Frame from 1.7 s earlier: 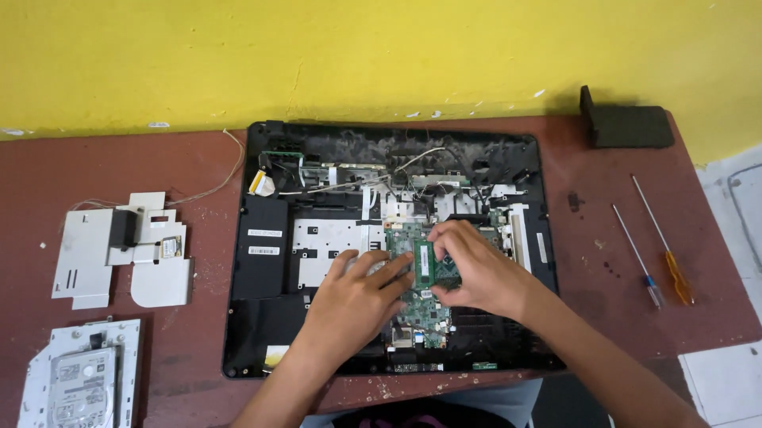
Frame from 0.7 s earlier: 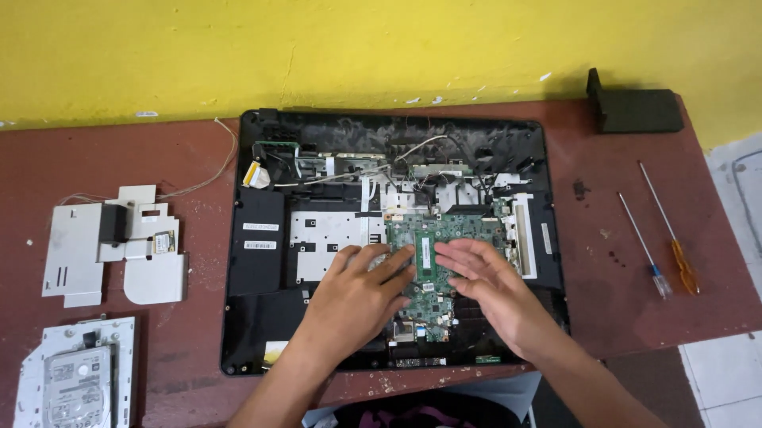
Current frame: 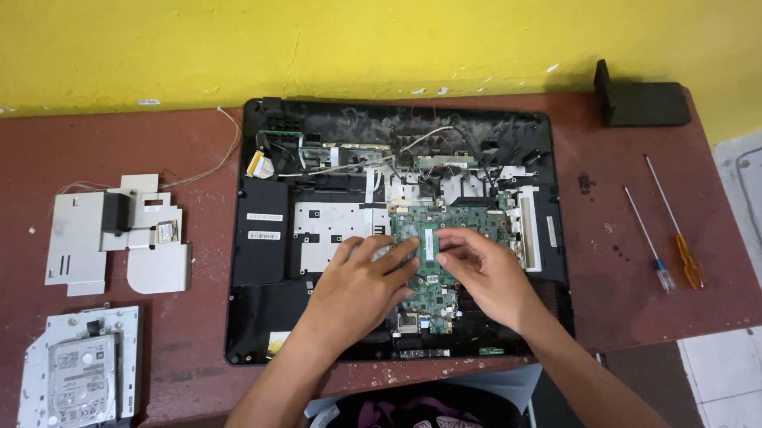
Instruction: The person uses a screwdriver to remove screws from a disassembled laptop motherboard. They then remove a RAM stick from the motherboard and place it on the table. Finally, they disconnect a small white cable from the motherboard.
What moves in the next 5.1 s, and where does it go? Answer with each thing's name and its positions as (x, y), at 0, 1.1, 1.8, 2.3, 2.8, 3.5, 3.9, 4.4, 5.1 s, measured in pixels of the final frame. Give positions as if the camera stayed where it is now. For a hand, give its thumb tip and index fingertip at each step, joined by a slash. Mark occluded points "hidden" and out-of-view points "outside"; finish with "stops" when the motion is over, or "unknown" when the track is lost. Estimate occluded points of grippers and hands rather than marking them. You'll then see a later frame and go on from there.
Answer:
green RAM stick with white label: (429, 247) (429, 247) (438, 246) (482, 244) (470, 259) (386, 266) (183, 276) (157, 284) (159, 286)
left hand: (409, 289)/(413, 268) (405, 286)/(409, 267) (406, 291)/(412, 270) (409, 305)/(419, 260) (433, 315)/(425, 257) (432, 310)/(426, 264) (420, 290)/(414, 253) (414, 280)/(414, 254) (424, 322)/(426, 265)
right hand: (443, 259)/(436, 235) (439, 257)/(434, 243) (450, 256)/(449, 235) (490, 253)/(494, 240) (479, 270)/(483, 252) (399, 273)/(398, 236) (196, 264)/(186, 248) (169, 268)/(160, 258) (545, 267)/(552, 245)

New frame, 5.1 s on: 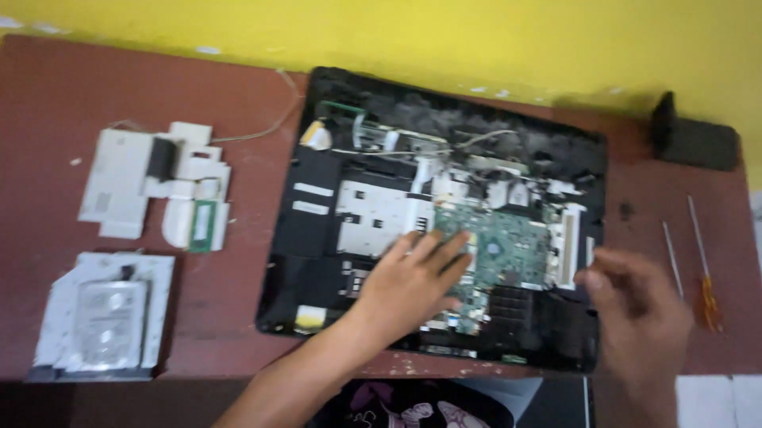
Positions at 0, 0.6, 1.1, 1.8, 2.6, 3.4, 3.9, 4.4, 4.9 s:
left hand: (453, 310)/(469, 254) (448, 283)/(468, 251) (472, 296)/(474, 238) (482, 298)/(473, 231) (451, 262)/(475, 244) (481, 290)/(465, 242) (484, 299)/(473, 240) stops
right hand: (592, 275)/(604, 255) (543, 334)/(542, 329) (544, 330)/(537, 322) (546, 328)/(536, 320) (541, 332)/(534, 323) (542, 334)/(532, 323) (539, 335)/(528, 326) (537, 341)/(530, 322) (541, 363)/(541, 331)

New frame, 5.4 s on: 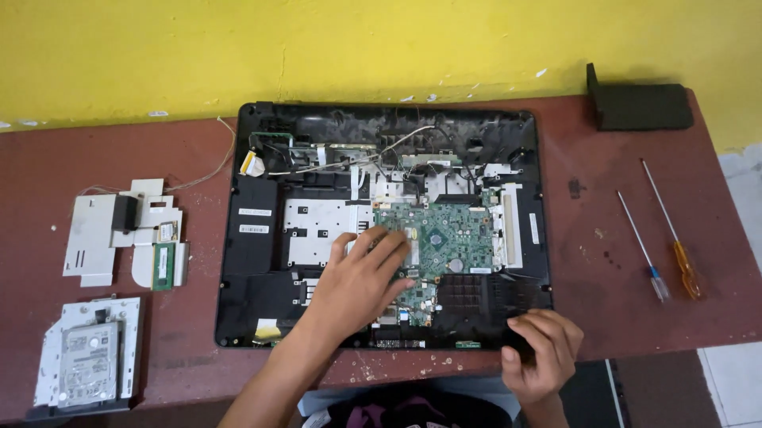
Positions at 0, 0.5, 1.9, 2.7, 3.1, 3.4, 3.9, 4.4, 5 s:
left hand: (413, 282)/(406, 248) (407, 283)/(406, 248) (404, 279)/(395, 251) (399, 277)/(401, 244) (417, 295)/(408, 237) (420, 295)/(410, 236) (425, 299)/(410, 238) stops

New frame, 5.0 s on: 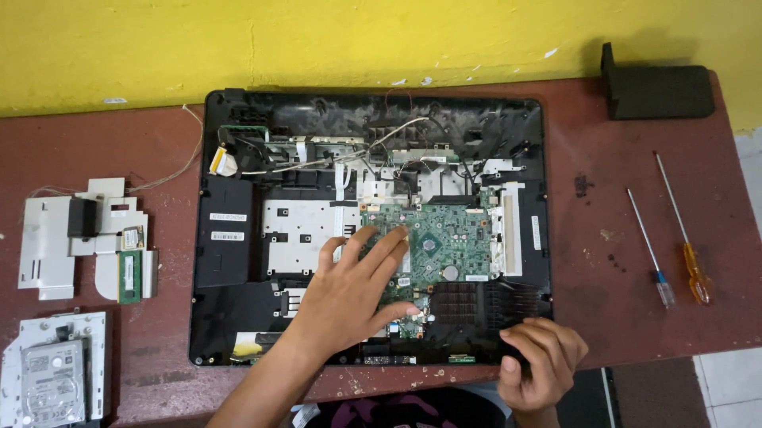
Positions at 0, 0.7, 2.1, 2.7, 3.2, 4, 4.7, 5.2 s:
left hand: (421, 310)/(402, 245) (409, 296)/(400, 251) (397, 296)/(391, 276) (400, 298)/(390, 273) (408, 307)/(403, 263) (397, 288)/(393, 250) (396, 303)/(393, 254) (392, 291)/(381, 285)
right hand: (511, 351)/(502, 332) (512, 349)/(503, 332) (514, 345)/(507, 335) (511, 339)/(503, 329) (512, 339)/(504, 328) (502, 324)/(501, 312) (507, 347)/(505, 323) (511, 353)/(511, 335)

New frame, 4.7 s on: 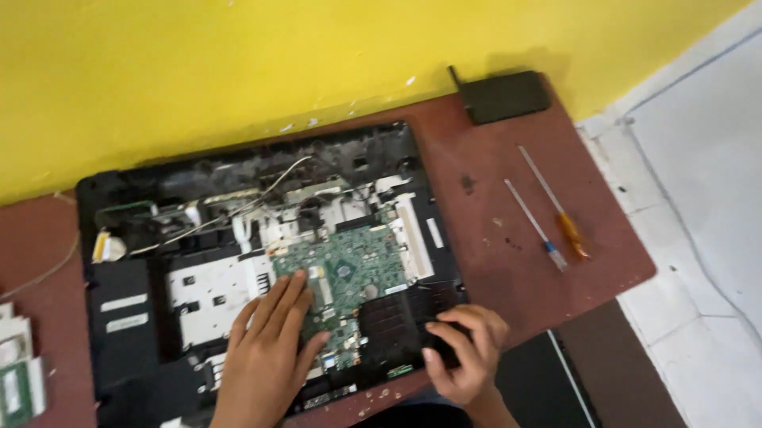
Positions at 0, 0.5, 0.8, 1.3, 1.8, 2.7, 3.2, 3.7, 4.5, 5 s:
left hand: (327, 338)/(312, 291) (313, 328)/(303, 326) (297, 323)/(293, 325) (209, 372)/(241, 365) (354, 396)/(329, 399) (352, 382)/(336, 384) stops
right hand: (430, 347)/(428, 325) (438, 352)/(440, 334) (438, 361)/(436, 335) (441, 359)/(436, 332) (433, 371)/(433, 332) (370, 350)/(355, 333) (369, 350)/(349, 335) (352, 331)/(350, 327) (360, 339)/(363, 336) (359, 328)/(363, 331)

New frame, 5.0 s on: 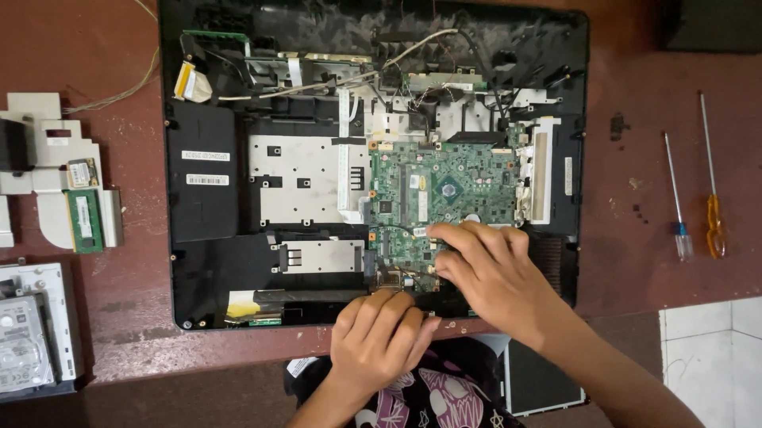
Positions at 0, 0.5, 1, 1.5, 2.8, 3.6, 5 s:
left hand: (438, 319)/(416, 314) (439, 320)/(415, 317) (438, 317)/(413, 314) (438, 318)/(413, 314) (437, 314)/(411, 308) (440, 308)/(411, 303) (441, 315)/(413, 297)
right hand: (444, 262)/(450, 267) (438, 270)/(446, 268) (433, 269)/(445, 270) (440, 276)/(445, 273) (439, 267)/(441, 271) (431, 264)/(435, 271) (463, 249)/(432, 245)

